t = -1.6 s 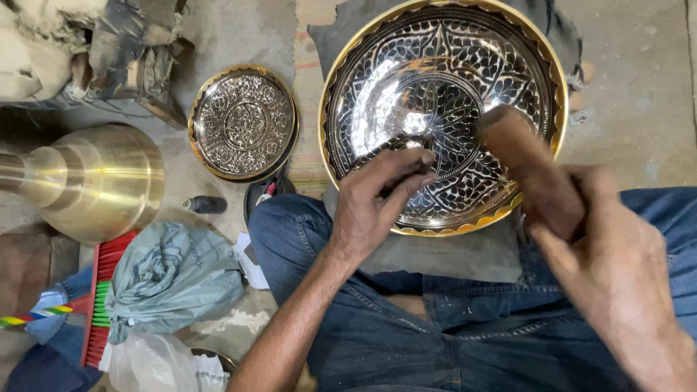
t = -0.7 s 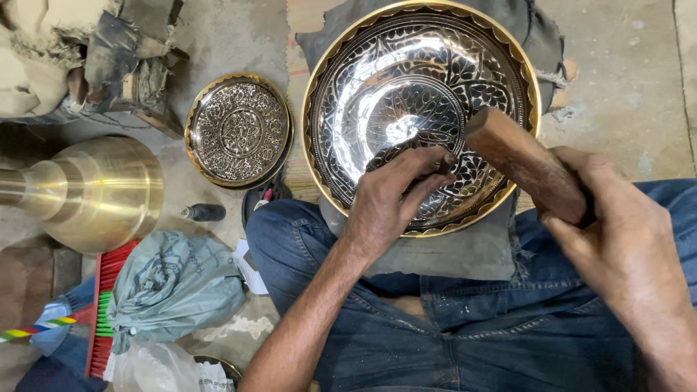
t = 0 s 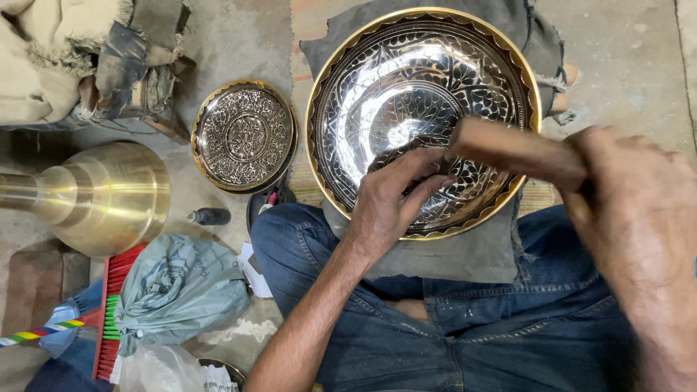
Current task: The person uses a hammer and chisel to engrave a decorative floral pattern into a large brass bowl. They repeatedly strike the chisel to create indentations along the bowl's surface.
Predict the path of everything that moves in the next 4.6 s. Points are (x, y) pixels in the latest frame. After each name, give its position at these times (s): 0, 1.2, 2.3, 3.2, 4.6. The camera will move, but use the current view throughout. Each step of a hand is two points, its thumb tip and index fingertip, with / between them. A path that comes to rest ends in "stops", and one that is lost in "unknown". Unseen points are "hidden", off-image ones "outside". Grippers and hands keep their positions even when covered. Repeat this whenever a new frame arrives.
wooden mallet stick: (521, 152) (520, 160) (523, 166) (544, 166) (560, 157)
small metal chisel: (445, 164) (444, 166) (448, 169) (462, 171) (464, 173)
left hand: (445, 182)/(444, 154) (443, 181)/(444, 147) (443, 186)/(448, 160) (456, 191)/(462, 159) (453, 194)/(460, 164)
right hand: (565, 184)/(580, 158) (568, 187)/(574, 164) (562, 196)/(577, 167) (573, 194)/(588, 168) (548, 202)/(580, 175)

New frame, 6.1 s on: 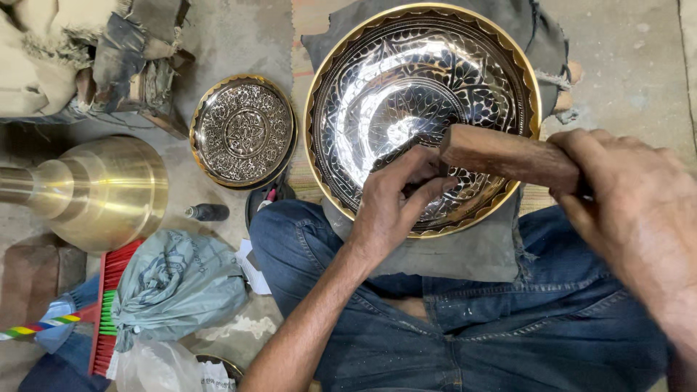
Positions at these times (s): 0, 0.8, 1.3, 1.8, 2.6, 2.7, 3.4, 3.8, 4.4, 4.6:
wooden mallet stick: (512, 158) (527, 135) (525, 142) (521, 152) (539, 127) (522, 160) (523, 162) (519, 165) (545, 133) (539, 128)
small metal chisel: (441, 166) (444, 163) (443, 164) (443, 167) (444, 165) (442, 168) (442, 169) (443, 169) (426, 167) (423, 167)
left hand: (445, 182)/(443, 161) (448, 185)/(444, 162) (448, 185)/(445, 159) (445, 183)/(444, 159) (446, 186)/(443, 157) (445, 186)/(442, 158) (445, 187)/(442, 158) (448, 186)/(444, 158) (432, 184)/(426, 156) (434, 187)/(424, 162)
right hand: (560, 193)/(560, 150) (566, 177)/(579, 143) (572, 174)/(584, 143) (568, 180)/(576, 153) (568, 178)/(585, 145) (572, 181)/(576, 154) (578, 190)/(580, 162) (572, 198)/(576, 170) (553, 185)/(578, 149) (517, 175)/(532, 141)

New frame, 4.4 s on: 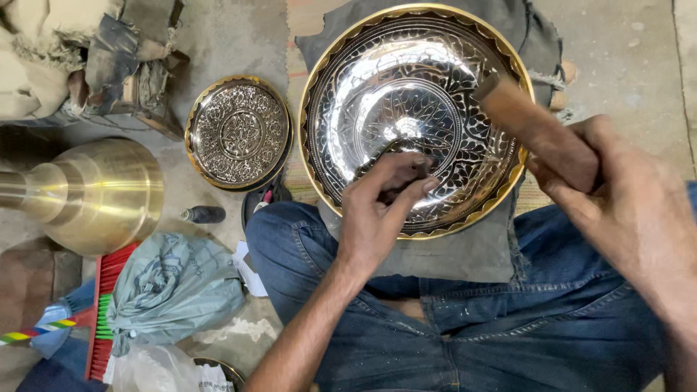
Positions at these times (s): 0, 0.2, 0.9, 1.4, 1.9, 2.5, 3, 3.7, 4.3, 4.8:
large engraved brass bowl: (416, 121) (416, 121) (442, 121) stops
wooden mallet stick: (539, 133) (534, 128) (562, 149) (521, 172) (536, 161) (536, 174) stops
small metal chisel: (421, 168) (419, 168) (448, 172) stops
left hand: (427, 184)/(421, 157) (429, 188)/(420, 163) (453, 193)/(451, 166) stops
right hand: (548, 185)/(573, 149) (512, 175)/(527, 141) (530, 190)/(552, 167) (566, 218)/(565, 163) (580, 201)/(581, 164) (584, 206)/(577, 171) (582, 206)/(582, 175) (578, 203)/(577, 174) (584, 213)/(584, 184) (577, 204)/(576, 175)

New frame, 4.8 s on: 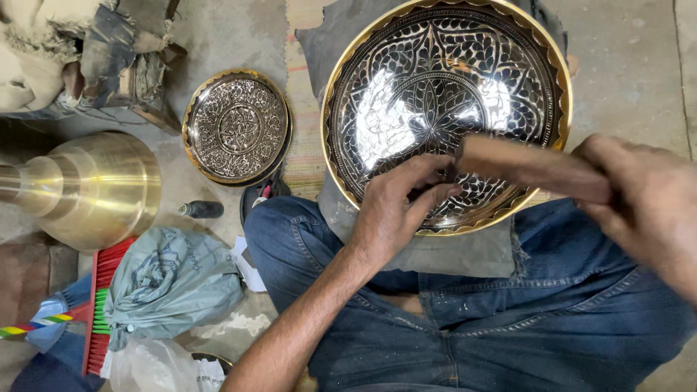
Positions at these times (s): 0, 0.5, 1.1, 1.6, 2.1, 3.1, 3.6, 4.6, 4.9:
wooden mallet stick: (534, 168) (549, 155) (531, 173) (530, 175) (533, 174) (547, 147) (534, 175) (543, 169) (527, 189)
right hand: (578, 200)/(577, 171) (567, 203)/(572, 170) (590, 213)/(586, 181) (582, 214)/(580, 179) (588, 214)/(583, 180) (585, 181)/(594, 159) (581, 214)/(573, 173) (568, 220)/(581, 176) (576, 231)/(573, 197)

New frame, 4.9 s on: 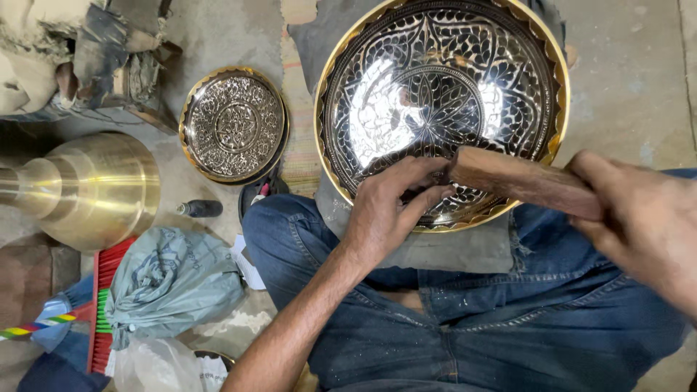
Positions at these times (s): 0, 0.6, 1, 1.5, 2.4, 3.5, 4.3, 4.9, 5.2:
wooden mallet stick: (527, 182) (523, 181) (540, 189) (517, 183) (559, 145) (532, 168) (536, 163) (516, 185) (523, 178)
right hand: (578, 224)/(574, 190) (566, 221)/(573, 188) (554, 237)/(568, 197) (556, 228)/(561, 188) (554, 202)/(582, 164) (552, 215)/(571, 177) (552, 214)/(573, 183) (557, 222)/(568, 195) (552, 213)/(567, 181)

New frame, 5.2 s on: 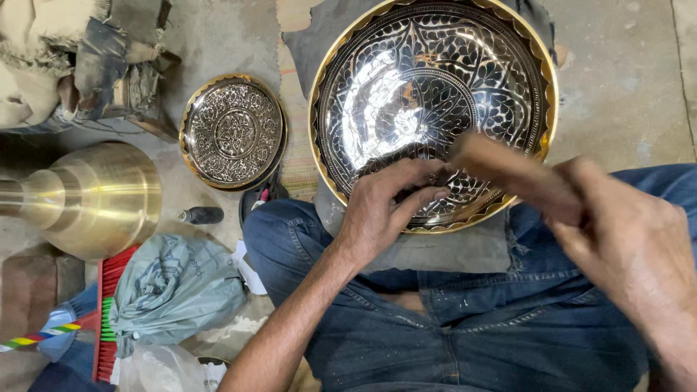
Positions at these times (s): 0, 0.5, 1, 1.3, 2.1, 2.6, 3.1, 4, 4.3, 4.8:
wooden mallet stick: (519, 177) (529, 180) (551, 171) (559, 158) (504, 194) (528, 179) (508, 180) (548, 153) (507, 181) (549, 148)
right hand: (549, 212)/(563, 180) (557, 217)/(576, 184) (553, 217)/(583, 187) (545, 217)/(579, 189) (541, 230)/(556, 208) (550, 229)/(567, 194) (549, 217)/(551, 181) (544, 199)/(567, 170) (557, 222)/(568, 190) (552, 203)/(582, 179)

